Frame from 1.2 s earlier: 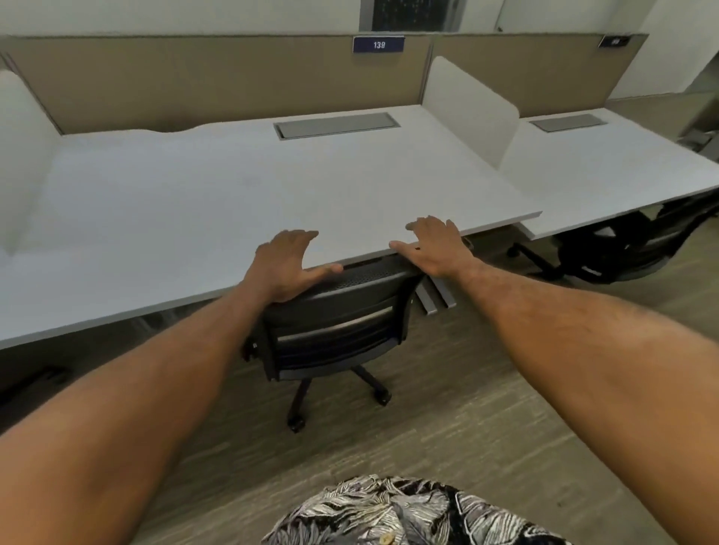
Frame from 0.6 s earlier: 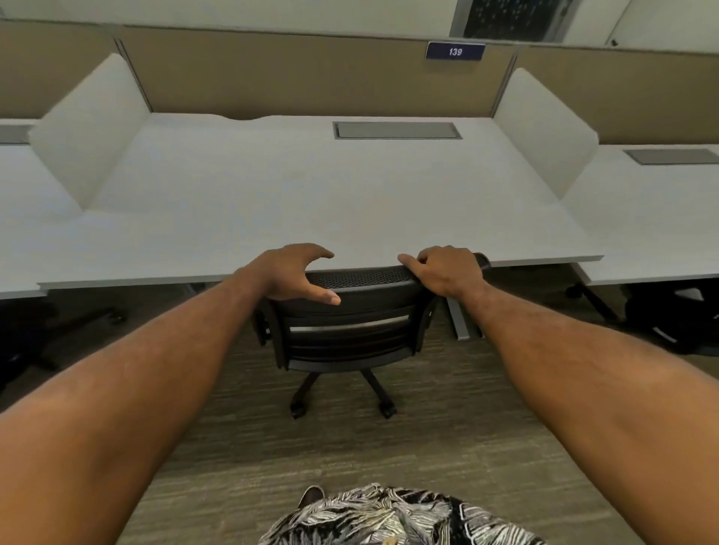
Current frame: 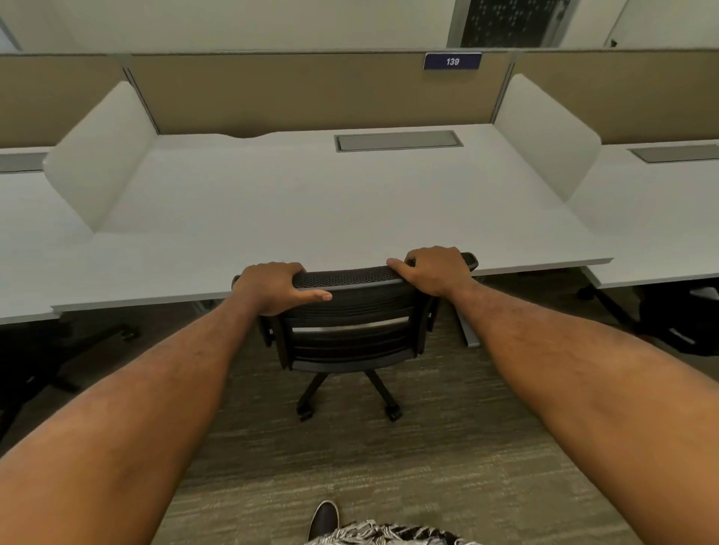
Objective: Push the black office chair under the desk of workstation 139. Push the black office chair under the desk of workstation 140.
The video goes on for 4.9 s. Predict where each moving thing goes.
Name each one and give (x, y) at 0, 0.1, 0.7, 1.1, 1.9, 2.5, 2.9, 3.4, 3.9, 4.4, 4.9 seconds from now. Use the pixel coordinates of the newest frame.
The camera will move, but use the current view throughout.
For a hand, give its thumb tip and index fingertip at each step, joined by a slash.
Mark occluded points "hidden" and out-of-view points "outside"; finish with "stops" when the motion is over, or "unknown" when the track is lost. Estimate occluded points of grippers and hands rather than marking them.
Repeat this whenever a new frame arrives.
black mesh-back office chair: (351, 328) (347, 327) (383, 316) stops
black mesh-back office chair: (683, 317) (683, 317) (683, 317) (683, 317) (683, 317) (683, 317) (683, 317) (683, 317) (683, 317) outside outside
left hand: (330, 293)/(301, 284) (329, 292)/(301, 283) (372, 274)/(356, 241) (534, 317)/(525, 254) outside outside outside outside outside outside outside
right hand: (387, 260)/(409, 274) (386, 259)/(405, 273) (447, 263)/(471, 243) (671, 350)/outside outside outside outside outside outside outside outside

